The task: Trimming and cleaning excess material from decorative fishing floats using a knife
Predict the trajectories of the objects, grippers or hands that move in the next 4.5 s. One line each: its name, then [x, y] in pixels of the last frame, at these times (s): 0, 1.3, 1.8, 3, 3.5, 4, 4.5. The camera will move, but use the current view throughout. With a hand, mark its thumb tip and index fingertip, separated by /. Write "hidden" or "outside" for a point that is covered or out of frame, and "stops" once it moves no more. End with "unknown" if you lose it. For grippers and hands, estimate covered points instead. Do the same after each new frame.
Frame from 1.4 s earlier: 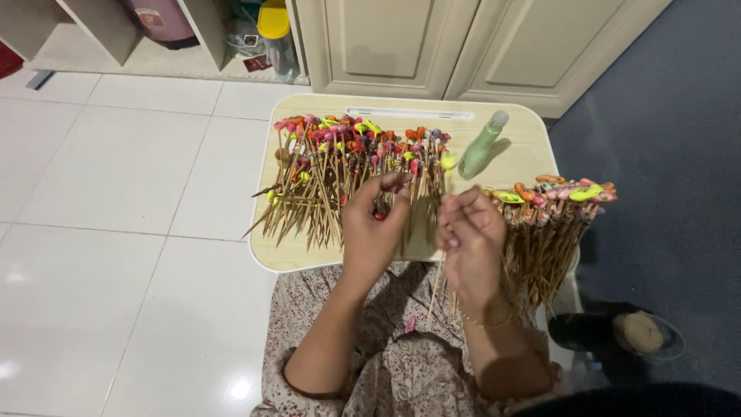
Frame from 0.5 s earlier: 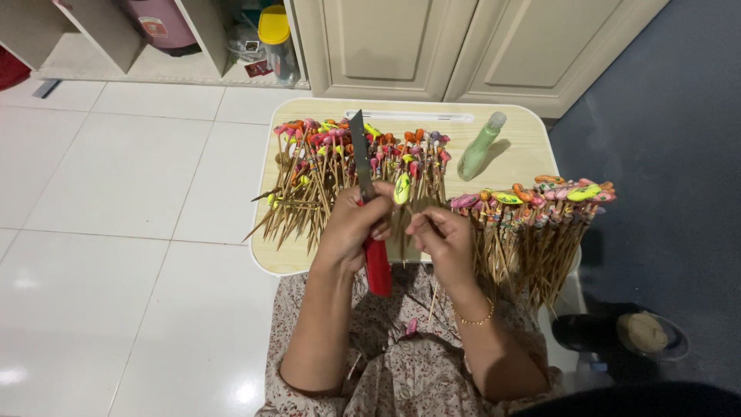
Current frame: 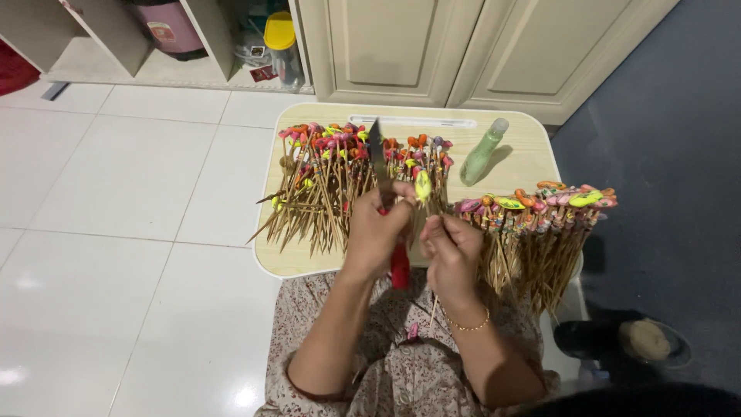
red-handled knife: [387, 204] [380, 201] [407, 206] [402, 205] [371, 206] [370, 196] [363, 186]
yellow-headed fishing float: [427, 206] [451, 188] [484, 222] [477, 219] [468, 206] stops
left hand: [412, 204]/[414, 199] [394, 189]/[395, 183] [428, 202]/[421, 193] [419, 203]/[414, 193] [384, 195]/[381, 185] [378, 196]/[370, 176] [375, 196]/[366, 183]
right hand: [436, 210]/[424, 237] [452, 208]/[437, 209] [474, 239]/[476, 234] [456, 245]/[477, 242] [432, 219]/[442, 214] [403, 190]/[410, 192] [415, 177]/[424, 166]

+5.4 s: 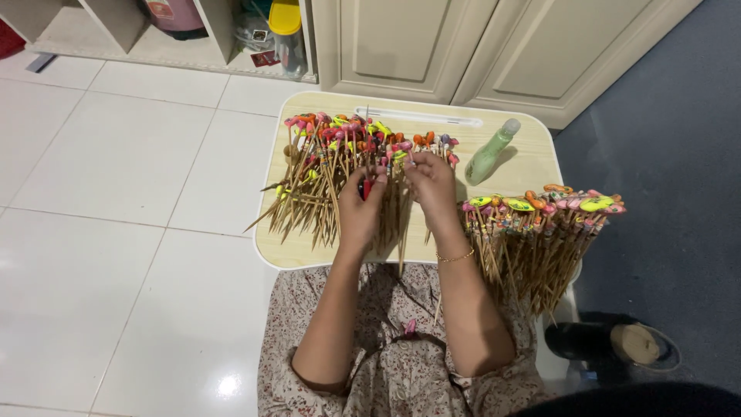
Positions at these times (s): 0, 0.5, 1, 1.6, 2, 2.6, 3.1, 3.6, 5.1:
red-handled knife: [367, 176] [378, 192] [420, 235] [421, 235] [428, 235] [419, 240] [430, 244] [438, 244] [432, 228]
pink-headed fishing float: [404, 155] [412, 170] [437, 221] [437, 223] [436, 225] [450, 221] [451, 231] [441, 237] [459, 207]
left hand: [386, 180]/[385, 171] [372, 173]/[387, 166] [414, 236]/[420, 203] [410, 241]/[417, 211] [420, 242]/[423, 207] [411, 247]/[431, 210] [424, 249]/[444, 211] [426, 253]/[448, 213] [442, 222]/[439, 203]
right hand: [408, 164]/[407, 158] [420, 176]/[405, 179] [455, 232]/[436, 229] [455, 241]/[435, 233] [448, 246]/[431, 240] [459, 237]/[440, 252] [467, 241]/[447, 244] [467, 250]/[449, 262] [470, 229]/[453, 237]

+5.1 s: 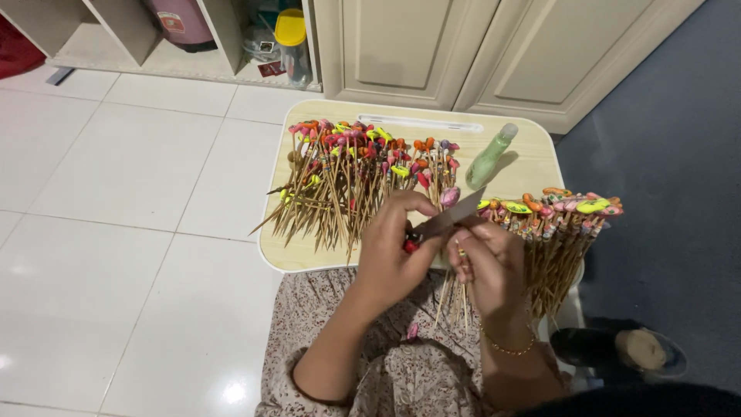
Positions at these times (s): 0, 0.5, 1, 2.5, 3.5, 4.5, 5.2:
red-handled knife: [426, 231] [433, 245] [431, 253] [395, 217] stops
pink-headed fishing float: [453, 210] [450, 213] [449, 215] [430, 214] [424, 216] stops
left hand: [436, 225]/[431, 207] [440, 225]/[440, 216] [440, 228]/[439, 220] [421, 221]/[420, 213] [422, 223]/[414, 224] [427, 215]/[420, 217] [422, 216]/[414, 219]
right hand: [464, 232]/[448, 240] [448, 241]/[439, 253] [448, 245]/[438, 235] [445, 219]/[439, 258] stops

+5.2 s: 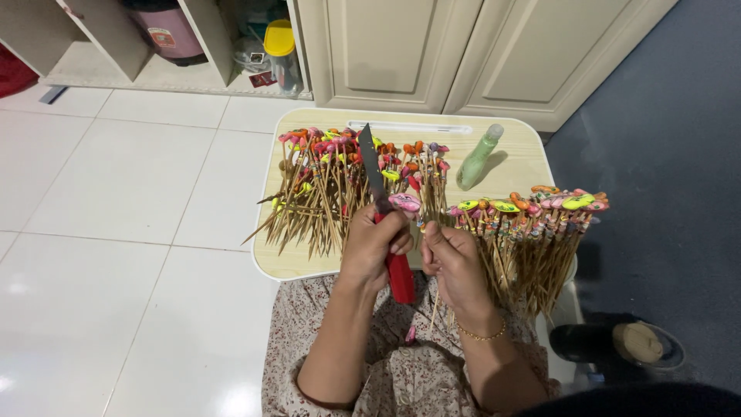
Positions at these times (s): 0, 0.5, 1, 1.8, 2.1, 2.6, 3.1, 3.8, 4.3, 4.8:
red-handled knife: [383, 213] [396, 220] [421, 233] [384, 215] [396, 202] [405, 217] [402, 228] [405, 235] [375, 223] [390, 224]
pink-headed fishing float: [412, 212] [418, 202] [424, 200] [443, 192] [446, 195] [425, 207] [425, 219] [437, 220] [452, 201] [465, 195]
left hand: [411, 215]/[403, 219] [414, 211]/[415, 205] [434, 236]/[420, 224] [407, 204]/[401, 184] [391, 209]/[399, 183] [397, 219]/[404, 184] [393, 231]/[403, 198] [402, 240]/[405, 192] [380, 213]/[367, 169] [391, 197]/[390, 176]
right hand: [434, 217]/[427, 260] [437, 213]/[428, 253] [435, 212]/[439, 243] [447, 214]/[434, 228] [451, 221]/[437, 228] [448, 240]/[431, 246] [452, 252]/[435, 264] [460, 250]/[447, 268] [465, 232]/[449, 244] [456, 220]/[442, 222]

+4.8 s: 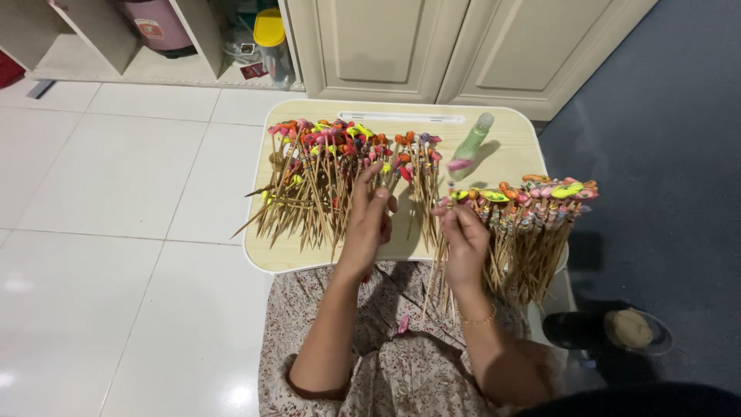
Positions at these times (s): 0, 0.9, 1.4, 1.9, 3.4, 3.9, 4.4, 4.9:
red-handled knife: [380, 214] [404, 221] [375, 216] [359, 206] [390, 218] [401, 231] [400, 231] [409, 236]
pink-headed fishing float: [455, 183] [470, 209] [463, 198] stops
pale pink-headed fishing float: hidden hidden hidden hidden [410, 195] [416, 215] [415, 217] [436, 217]
left hand: [380, 187]/[380, 165] [412, 188]/[414, 173] [373, 180]/[376, 170] [352, 182]/[357, 174] [386, 215]/[390, 178] [394, 232]/[400, 203] [392, 234]/[399, 206] [403, 244]/[417, 209]
right hand: [447, 209]/[433, 211] [465, 237]/[473, 239] [436, 219]/[442, 219] [399, 192]/[406, 181] [428, 206]/[410, 212] [441, 231]/[425, 240] [440, 236]/[424, 245] [461, 241]/[441, 249]

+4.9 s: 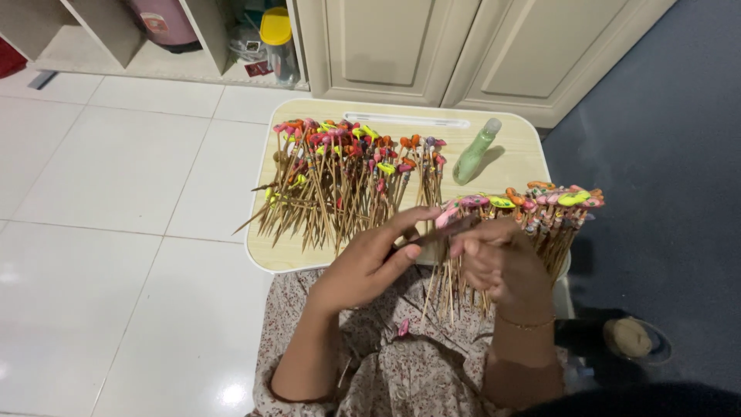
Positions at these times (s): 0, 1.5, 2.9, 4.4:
red-handled knife: [421, 240] [422, 247] [418, 236] [422, 221]
pale pink-headed fishing float: [448, 221] [435, 236] [444, 220] [427, 204]
left hand: [416, 247]/[430, 212] [414, 251]/[440, 218] [408, 242]/[411, 186] [426, 228]/[421, 217]
right hand: [472, 246]/[451, 253] [459, 243]/[442, 260] [454, 239]/[439, 244] [439, 232]/[432, 228]

